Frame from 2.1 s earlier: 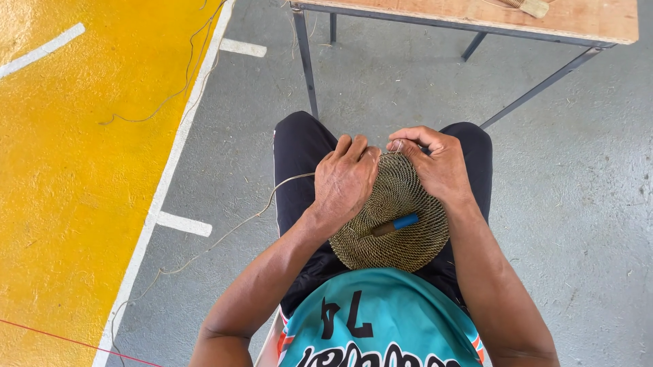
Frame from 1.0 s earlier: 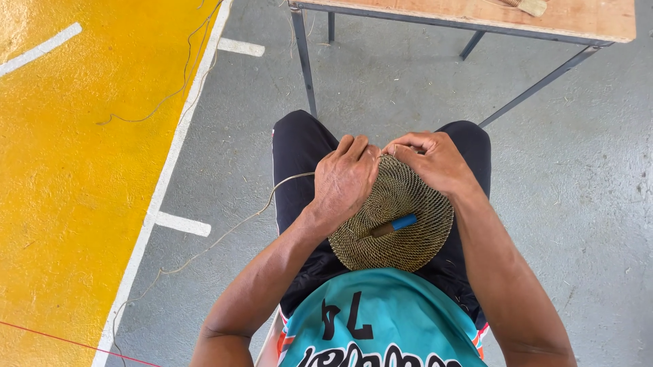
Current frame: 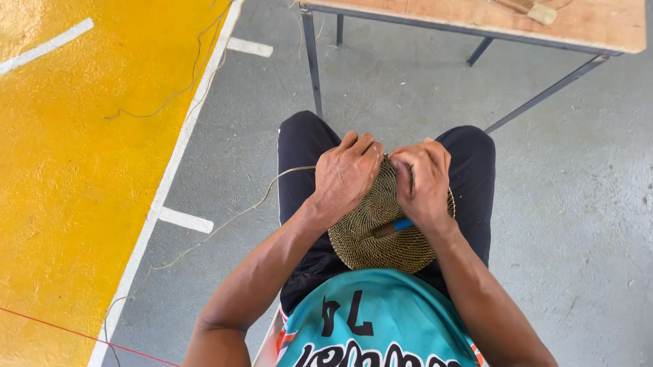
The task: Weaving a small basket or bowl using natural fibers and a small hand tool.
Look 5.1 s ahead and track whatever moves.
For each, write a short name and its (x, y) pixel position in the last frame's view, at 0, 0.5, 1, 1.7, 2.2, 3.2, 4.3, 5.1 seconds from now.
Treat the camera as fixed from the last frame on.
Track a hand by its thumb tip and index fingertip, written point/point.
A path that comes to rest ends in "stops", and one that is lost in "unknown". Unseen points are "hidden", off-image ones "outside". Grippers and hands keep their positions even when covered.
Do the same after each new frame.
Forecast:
long wavy fiber core strand: (261, 203) (260, 208) (260, 206) (262, 206) (261, 205) (261, 190) (268, 188) (265, 167)
left hand: (379, 159)/(376, 152) (384, 154)/(374, 149) (382, 158)/(372, 149) (376, 159)/(371, 150) (376, 156)/(371, 150) (368, 147)/(366, 139) (379, 159)/(380, 150) (383, 162)/(393, 150)
right hand: (395, 159)/(397, 158) (393, 140)/(402, 121) (390, 151)/(389, 139) (393, 148)/(389, 143) (402, 149)/(398, 140) (435, 168)/(442, 159) (410, 163)/(401, 153) (406, 167)/(410, 148)

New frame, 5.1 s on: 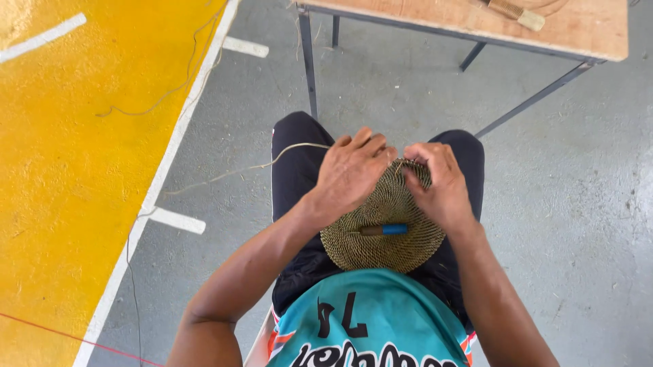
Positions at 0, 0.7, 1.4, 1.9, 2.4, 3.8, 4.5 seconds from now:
round woven fiber basket: (384, 217) (399, 213) (395, 213) (394, 215) (389, 212) (385, 211) (377, 194)
blue-handled awl: (384, 230) (384, 230) (384, 230) (384, 230) (391, 207) (377, 189) (365, 166)
long wavy fiber core strand: (263, 166) (291, 166) (291, 159) (286, 170) (278, 169) (274, 152) (254, 114)
left hand: (380, 164)/(390, 152) (408, 168)/(399, 146) (391, 157)/(385, 147) (389, 157)/(389, 151) (381, 149)/(377, 143) (380, 161)/(385, 148) (372, 158)/(376, 145)
right hand: (402, 170)/(407, 150) (444, 116)/(445, 116) (404, 157)/(404, 150) (417, 118)/(418, 116) (382, 226)/(384, 212) (388, 175)/(383, 174) (494, 25)/(502, 16)

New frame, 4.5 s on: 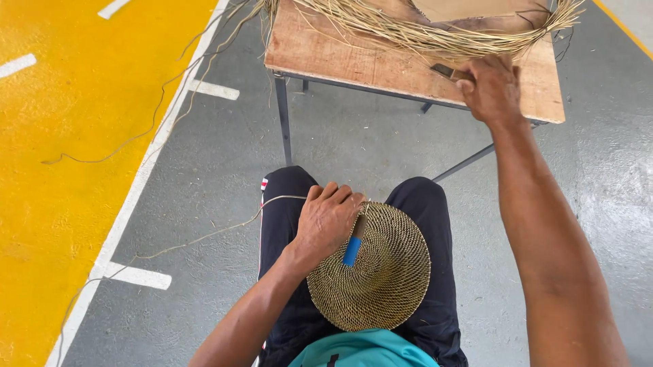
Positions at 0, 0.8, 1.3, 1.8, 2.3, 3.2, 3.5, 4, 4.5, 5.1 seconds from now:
round woven fiber basket: (368, 266) (365, 271) (369, 272) (388, 254) stops
knife with a wrapped wooden handle: (461, 76) (427, 46) (443, 58) (443, 139) (456, 157) (447, 189) (463, 182) (456, 201) (465, 220) (467, 225)
pale fiber weaving strand: hidden hidden (416, 53) (403, 117) (393, 123) (363, 144) (414, 190) (416, 196) (422, 212) (420, 218)
long wavy fiber core strand: (251, 220) (250, 233) (255, 232) (272, 205) stops
left hand: (355, 210)/(358, 197) (355, 220)/(353, 204) (347, 205)/(345, 198) (392, 153)/(390, 153) (326, 78)/(329, 77) (274, 149)/(269, 141) (410, 206)/(406, 198) (404, 194)/(410, 208) (408, 205)/(410, 226) (406, 211)/(407, 232)
right hand: (456, 84)/(462, 76) (412, 55)/(418, 47) (429, 62)/(434, 56) (422, 133)/(420, 131) (437, 152)/(438, 148) (421, 191)/(421, 193) (425, 194)/(420, 192) (442, 197)/(429, 189) (429, 214)/(427, 197) (429, 219)/(432, 194)

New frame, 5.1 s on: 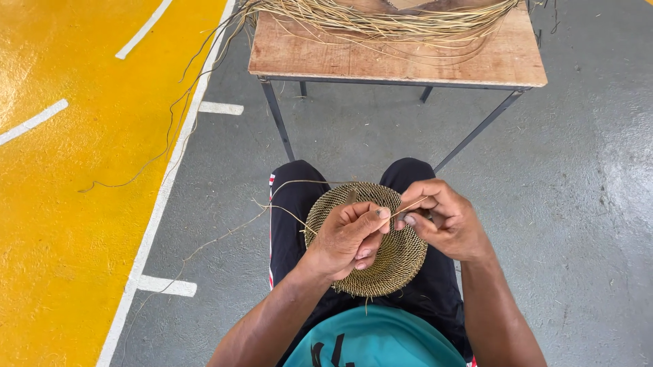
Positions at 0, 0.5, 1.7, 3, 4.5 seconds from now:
knife with a wrapped wooden handle: (428, 217) (424, 217) (420, 210) (433, 216) (413, 52)
pale fiber weaving strand: (396, 215) (394, 218) (391, 210) (394, 223) (323, 178)
left hand: (380, 209)/(382, 230) (379, 213)/(385, 233) (376, 207)/(385, 221) (376, 221)/(381, 243) (309, 191)/(315, 203)
right hand: (407, 216)/(406, 191) (403, 218)/(401, 206) (398, 210)/(392, 197) (414, 217)/(409, 207) (398, 56)/(405, 48)

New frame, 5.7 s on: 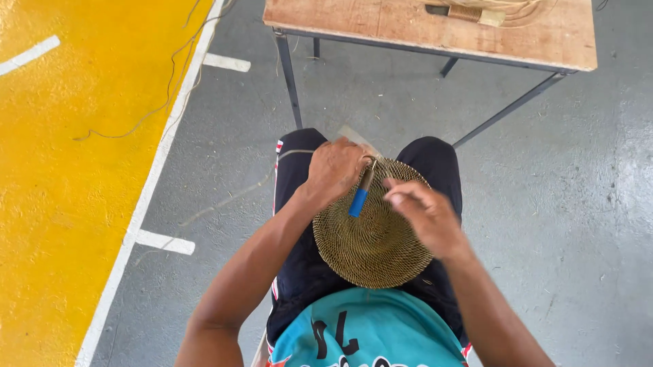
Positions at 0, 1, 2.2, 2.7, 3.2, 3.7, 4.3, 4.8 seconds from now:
pale fiber weaving strand: (359, 141) (434, 123) (422, 140) (407, 142) (453, 228) (446, 183) (421, 164) (397, 202)
long wavy fiber core strand: (263, 181) (262, 183) (269, 189) (269, 193) (269, 194) (269, 194) (269, 193) (264, 192)
left hand: (368, 159)/(364, 166) (369, 169)/(380, 156) (384, 165)/(383, 156) (384, 162)/(381, 156) (378, 166)/(388, 150) (379, 167)/(385, 157) (382, 164)/(384, 153) (377, 157)/(370, 150)
right hand: (397, 199)/(390, 199) (403, 147)/(406, 144) (394, 162)/(399, 161) (385, 172)/(393, 162) (501, 162)/(505, 152) (410, 149)/(408, 146) (396, 152)/(393, 151) (418, 209)/(416, 205)

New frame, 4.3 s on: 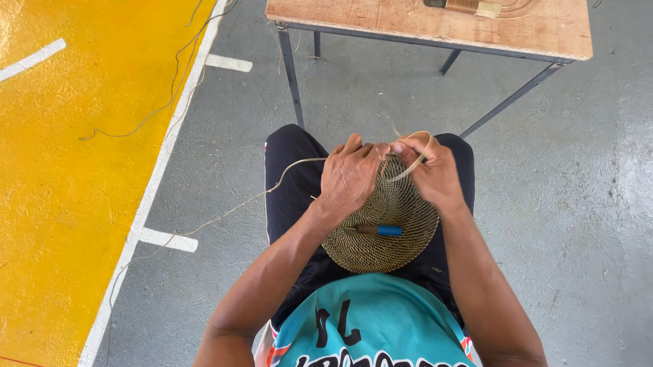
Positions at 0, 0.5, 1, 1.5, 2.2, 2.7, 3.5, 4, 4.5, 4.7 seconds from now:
round woven fiber basket: (380, 215) (372, 212) (372, 211) (376, 215) (380, 215) (379, 215) (373, 232) stops
knife with a wrapped wooden handle: (462, 5) (462, 5) (462, 5) (462, 5) (462, 5) (462, 5) (462, 5) (449, 20) (481, 13) (487, 14)
pale fiber weaving strand: (420, 159) (397, 197) (464, 135) (456, 176) (511, 192) (506, 188) (416, 127) (386, 125) stops
left hand: (381, 160)/(383, 148) (376, 153)/(369, 145) (376, 149)/(368, 146) (380, 149)/(368, 156) (392, 159)/(384, 154) (390, 157)/(382, 151) (387, 146)/(381, 141) (390, 141)/(394, 141) (379, 141)/(384, 146) (379, 141)/(384, 146)
right hand: (395, 148)/(393, 147) (419, 204)/(417, 200) (405, 197)/(394, 193) (376, 177)/(374, 171) (411, 236)/(412, 233) (407, 234)/(403, 227) (432, 91)/(428, 103) (445, 27)/(441, 20) (468, 29)/(466, 8) (477, 15)/(471, 20)

